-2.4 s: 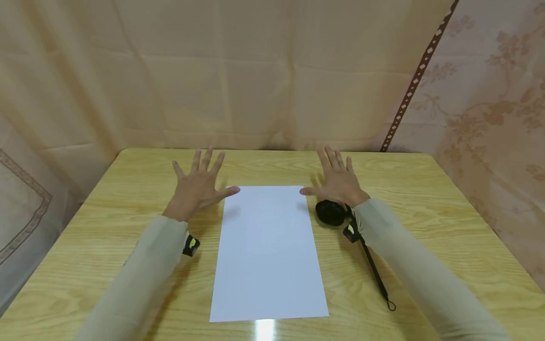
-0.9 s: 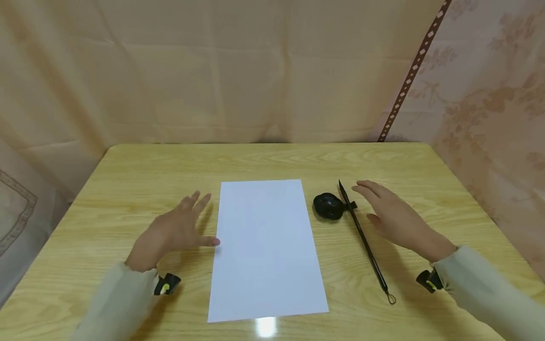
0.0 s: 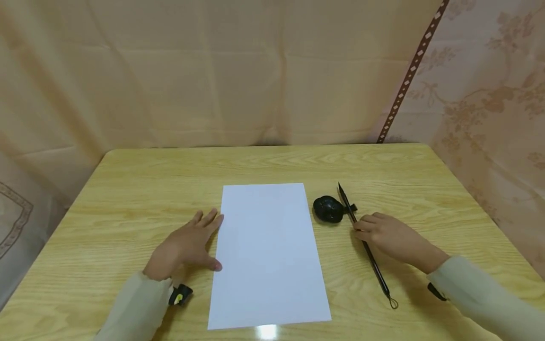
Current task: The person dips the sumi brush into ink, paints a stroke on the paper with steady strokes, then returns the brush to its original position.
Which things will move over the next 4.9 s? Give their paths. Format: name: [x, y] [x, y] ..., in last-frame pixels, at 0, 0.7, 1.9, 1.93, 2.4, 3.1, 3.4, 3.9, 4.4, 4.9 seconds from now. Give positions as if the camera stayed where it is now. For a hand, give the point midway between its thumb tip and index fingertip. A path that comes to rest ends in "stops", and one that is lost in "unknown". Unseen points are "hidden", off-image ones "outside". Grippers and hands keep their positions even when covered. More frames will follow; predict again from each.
black sumi brush with a hanging loop: [364, 243] [363, 245] [359, 202] [358, 200] [379, 164] [356, 169] [357, 169] [362, 169] [364, 169] [367, 168]
right hand: [362, 235] [360, 236] [355, 191] [355, 189] [358, 170] [345, 178] [347, 178] [351, 177] [352, 175] [356, 173]

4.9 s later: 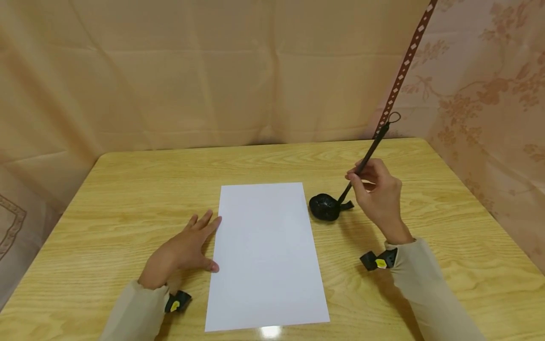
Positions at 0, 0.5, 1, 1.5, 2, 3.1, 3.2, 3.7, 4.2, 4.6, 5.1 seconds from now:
black sumi brush with a hanging loop: [363, 164] [363, 164] [362, 166] [362, 165] [362, 165] [367, 165] [366, 165] [361, 166] [366, 165] [365, 164] [358, 151]
right hand: [352, 170] [353, 170] [353, 169] [353, 169] [353, 170] [355, 169] [354, 169] [351, 170] [355, 169] [353, 167] [346, 158]

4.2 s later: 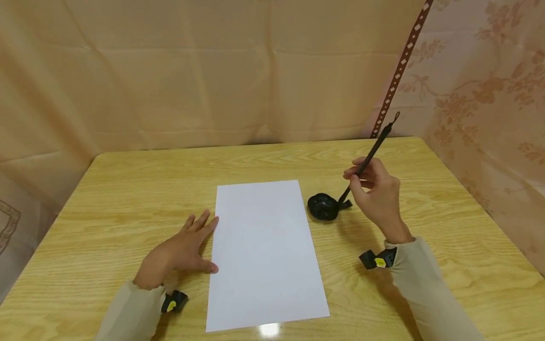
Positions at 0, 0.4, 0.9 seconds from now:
black sumi brush with a hanging loop: [364, 165] [363, 163] [356, 151]
right hand: [353, 169] [351, 167] [344, 157]

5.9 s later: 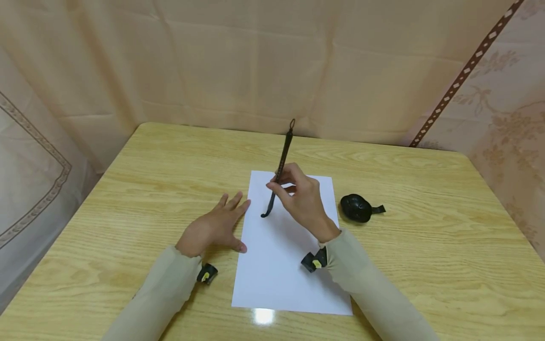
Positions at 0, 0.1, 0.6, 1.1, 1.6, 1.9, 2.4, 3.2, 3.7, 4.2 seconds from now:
black sumi brush with a hanging loop: [279, 172] [280, 172] [283, 175] [289, 175] [295, 175] [299, 175] [307, 177] [314, 178] [322, 179] [328, 179]
right hand: [272, 180] [272, 181] [274, 184] [280, 184] [286, 185] [289, 185] [297, 186] [306, 185] [313, 187] [319, 187]

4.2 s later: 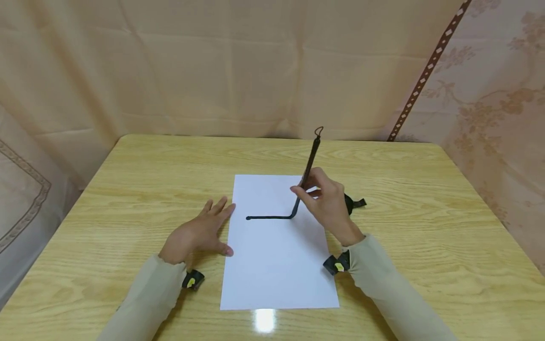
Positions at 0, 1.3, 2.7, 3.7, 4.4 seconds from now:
black sumi brush with a hanging loop: [306, 176] [316, 174] [304, 175] [319, 164] [345, 151]
right hand: [297, 185] [308, 182] [296, 184] [309, 172] [333, 158]

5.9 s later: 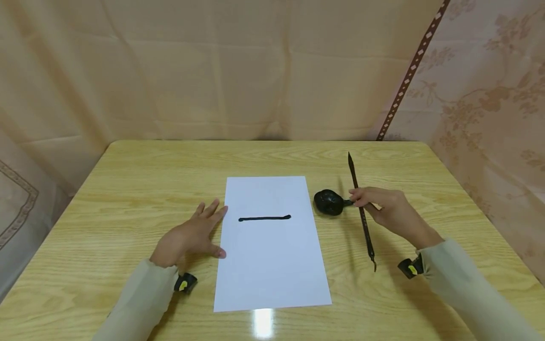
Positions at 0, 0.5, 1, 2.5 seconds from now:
black sumi brush with a hanging loop: [361, 206] [360, 216] [358, 227] hidden
right hand: [356, 205] [357, 218] [358, 230] unknown

